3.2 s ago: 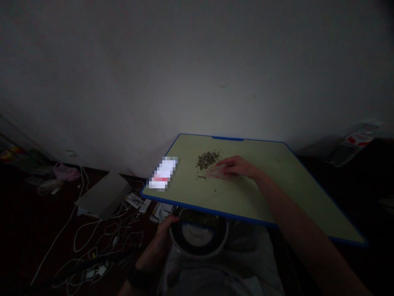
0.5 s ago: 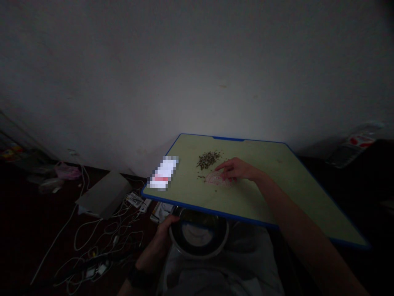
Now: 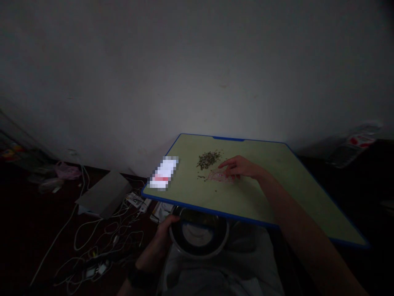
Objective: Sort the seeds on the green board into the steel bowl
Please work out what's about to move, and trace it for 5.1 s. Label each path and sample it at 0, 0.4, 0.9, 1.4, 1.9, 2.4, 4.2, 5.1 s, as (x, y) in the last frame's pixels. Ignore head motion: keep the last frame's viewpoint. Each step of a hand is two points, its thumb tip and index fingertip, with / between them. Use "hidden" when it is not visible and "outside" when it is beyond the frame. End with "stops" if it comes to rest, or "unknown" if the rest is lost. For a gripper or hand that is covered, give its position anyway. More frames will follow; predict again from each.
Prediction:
clear pink plastic protractor: (219, 176) (217, 173) (214, 176) (218, 173) (217, 172) (215, 175) (194, 183) (224, 189)
right hand: (226, 175)/(218, 170) (224, 173)/(218, 168) (221, 175)/(214, 170) (224, 172)/(217, 168) (223, 172)/(216, 167) (222, 173)/(215, 169) (200, 179)/(199, 179) (234, 189)/(231, 188)

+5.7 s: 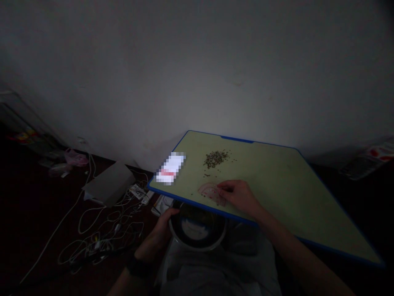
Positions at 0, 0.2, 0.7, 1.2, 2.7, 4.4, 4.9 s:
clear pink plastic protractor: (211, 193) (209, 196) (206, 199) (204, 197) (211, 174) (218, 174) (217, 175)
right hand: (220, 191)/(216, 190) (218, 194)/(213, 192) (216, 198)/(210, 195) (212, 194)/(206, 192) (216, 172)/(213, 169) (225, 171)/(222, 170) (224, 173)/(220, 171)

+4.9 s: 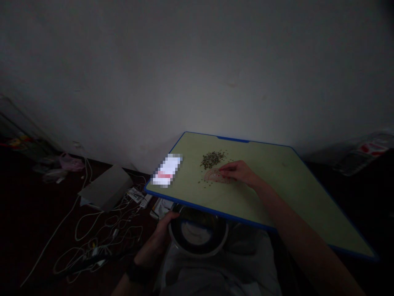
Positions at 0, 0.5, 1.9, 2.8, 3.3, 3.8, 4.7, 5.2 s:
clear pink plastic protractor: (215, 175) (215, 177) (216, 182) (211, 188) (203, 196) (201, 198) (208, 178) (208, 180)
right hand: (221, 174)/(218, 172) (221, 175)/(217, 174) (223, 179)/(220, 178) (216, 188)/(214, 186) (209, 194)/(208, 193) (207, 199)/(207, 197) (215, 177)/(215, 176) (214, 180)/(213, 180)

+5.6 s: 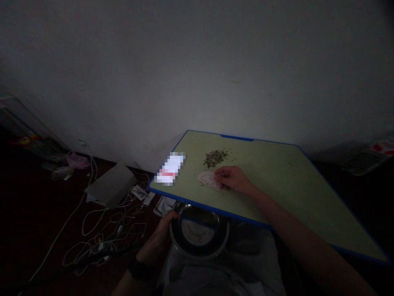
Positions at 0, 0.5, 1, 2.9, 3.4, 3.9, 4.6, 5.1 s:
clear pink plastic protractor: (209, 179) (207, 180) (207, 180) (207, 187) (208, 186) (211, 179) (207, 184) (203, 191)
right hand: (215, 178)/(214, 178) (215, 179)/(213, 178) (215, 179)/(213, 179) (211, 190)/(216, 184) (213, 188)/(218, 185) (216, 180)/(219, 180) (213, 182)/(214, 183) (210, 189)/(211, 189)

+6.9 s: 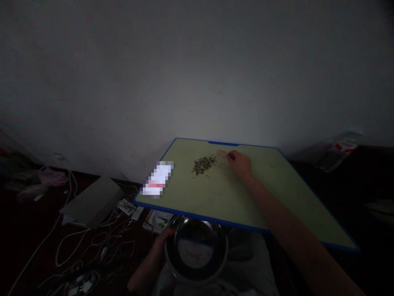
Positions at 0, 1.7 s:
clear pink plastic protractor: (223, 158) (198, 189)
right hand: (228, 156)/(228, 156) (204, 187)/(204, 185)

